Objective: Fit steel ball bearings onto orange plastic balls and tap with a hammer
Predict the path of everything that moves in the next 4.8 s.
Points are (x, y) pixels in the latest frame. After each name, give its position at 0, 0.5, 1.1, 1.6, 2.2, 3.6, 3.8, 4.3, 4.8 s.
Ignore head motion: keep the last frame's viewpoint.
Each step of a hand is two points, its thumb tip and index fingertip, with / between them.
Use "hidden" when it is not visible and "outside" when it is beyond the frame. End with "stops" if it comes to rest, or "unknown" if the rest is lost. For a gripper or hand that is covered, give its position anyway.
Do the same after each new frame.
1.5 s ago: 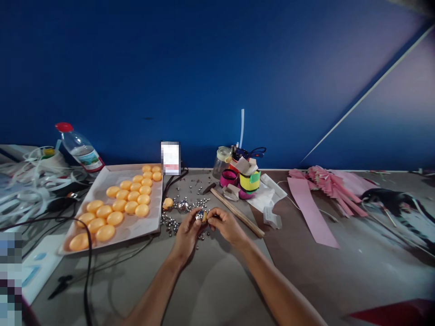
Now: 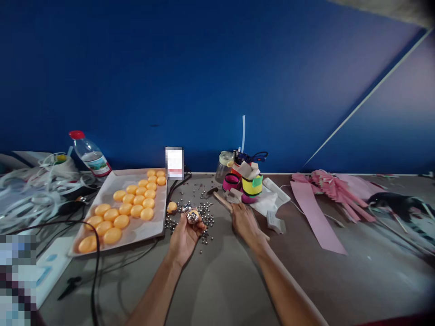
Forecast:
orange ball studded with steel bearings: (193, 217) (186, 217) (186, 219) (186, 216) (185, 219) (185, 218) (185, 218) (184, 218) (190, 216)
wooden-handled hammer: (235, 212) (216, 223) (216, 224) (216, 224) (215, 224) (216, 223) (217, 221) (223, 218) (234, 212)
left hand: (186, 213)/(195, 212) (177, 211)/(187, 212) (178, 213)/(188, 215) (176, 213)/(187, 215) (177, 214)/(188, 213) (175, 213)/(185, 215) (174, 213)/(186, 216) (177, 213)/(186, 215) (187, 216)/(188, 207)
right hand: (235, 211)/(230, 208) (220, 225)/(214, 226) (220, 224)/(214, 226) (219, 223)/(214, 226) (218, 224)/(212, 227) (219, 222)/(214, 226) (220, 221)/(215, 224) (223, 217)/(218, 218) (232, 209)/(230, 204)

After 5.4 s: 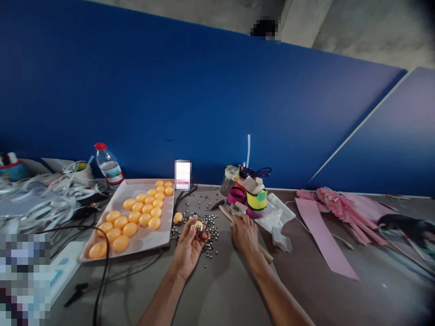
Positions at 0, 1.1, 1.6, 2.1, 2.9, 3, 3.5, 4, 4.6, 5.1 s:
orange ball studded with steel bearings: (198, 227) (204, 226) (207, 229) (207, 229) (208, 230) (208, 228) (203, 226) stops
left hand: (196, 227)/(196, 218) (201, 229)/(200, 218) (207, 232)/(205, 222) unknown
right hand: (234, 224)/(230, 218) (222, 228)/(218, 226) (214, 233)/(213, 235) (215, 235)/(217, 235) (220, 228)/(220, 230) (224, 225)/(223, 225) (224, 228)/(218, 226) (216, 232)/(211, 232) stops

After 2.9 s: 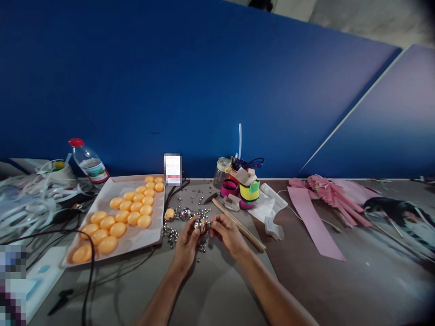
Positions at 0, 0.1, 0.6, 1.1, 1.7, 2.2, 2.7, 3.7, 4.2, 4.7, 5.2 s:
orange ball studded with steel bearings: (200, 225) (200, 223) (195, 221) (193, 221) (193, 220) (194, 221) (196, 222) (197, 225) stops
left hand: (199, 228)/(198, 217) (196, 226)/(197, 217) (193, 224)/(193, 216) (193, 223)/(190, 216) (188, 221)/(189, 214) (190, 222)/(189, 215) (193, 223)/(191, 217) (196, 226)/(195, 218) stops
right hand: (212, 222)/(212, 223) (217, 218)/(216, 219) (217, 221)/(211, 219) (209, 226)/(205, 225) (215, 227)/(209, 226) (212, 225)/(205, 225) (212, 222)/(207, 222) (206, 228)/(204, 229) (206, 228)/(205, 228) (207, 229)/(207, 228) (210, 223)/(208, 223)

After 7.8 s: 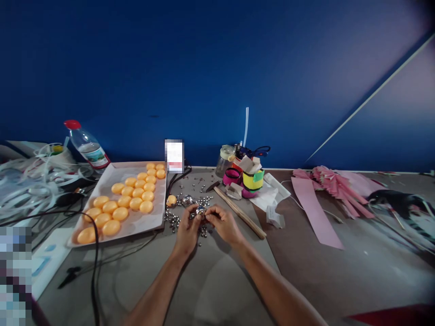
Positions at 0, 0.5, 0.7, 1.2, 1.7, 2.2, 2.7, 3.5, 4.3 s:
right hand: (207, 216)/(206, 217) (208, 217)/(209, 216) (207, 218)/(210, 218) (220, 214)/(214, 211) (219, 213)/(215, 216) (216, 208)/(216, 211) (209, 217)/(209, 217) (209, 219)/(212, 219) (219, 211)/(213, 209)

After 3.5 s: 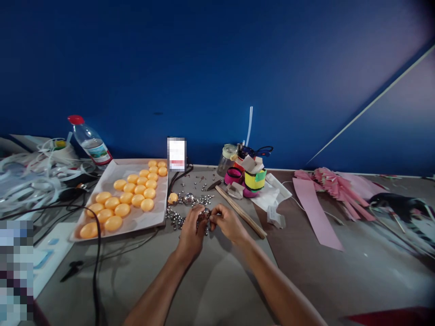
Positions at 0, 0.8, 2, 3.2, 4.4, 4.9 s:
orange ball studded with steel bearings: (205, 215) (203, 212) (185, 208) (181, 210) (184, 206) (188, 209)
wooden-handled hammer: (238, 208) (238, 208) (227, 203) (213, 215) (235, 208) (236, 209)
left hand: (203, 220)/(206, 209) (204, 215)/(201, 206) (177, 202)/(188, 200) (173, 202)/(180, 207) (178, 203)/(182, 195) (182, 204)/(187, 198)
right hand: (210, 217)/(213, 217) (220, 210)/(214, 208) (228, 205)/(223, 204) (214, 217)/(215, 221) (229, 205)/(230, 200) (219, 210)/(212, 206)

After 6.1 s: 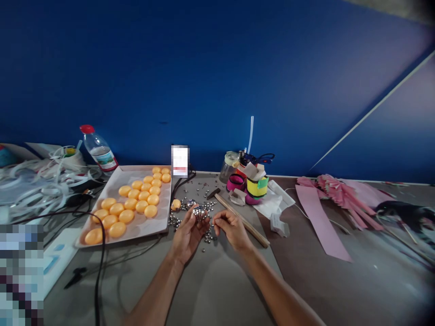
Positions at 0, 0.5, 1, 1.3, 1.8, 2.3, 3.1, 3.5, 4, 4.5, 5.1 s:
left hand: (196, 215)/(197, 205) (202, 219)/(202, 207) stops

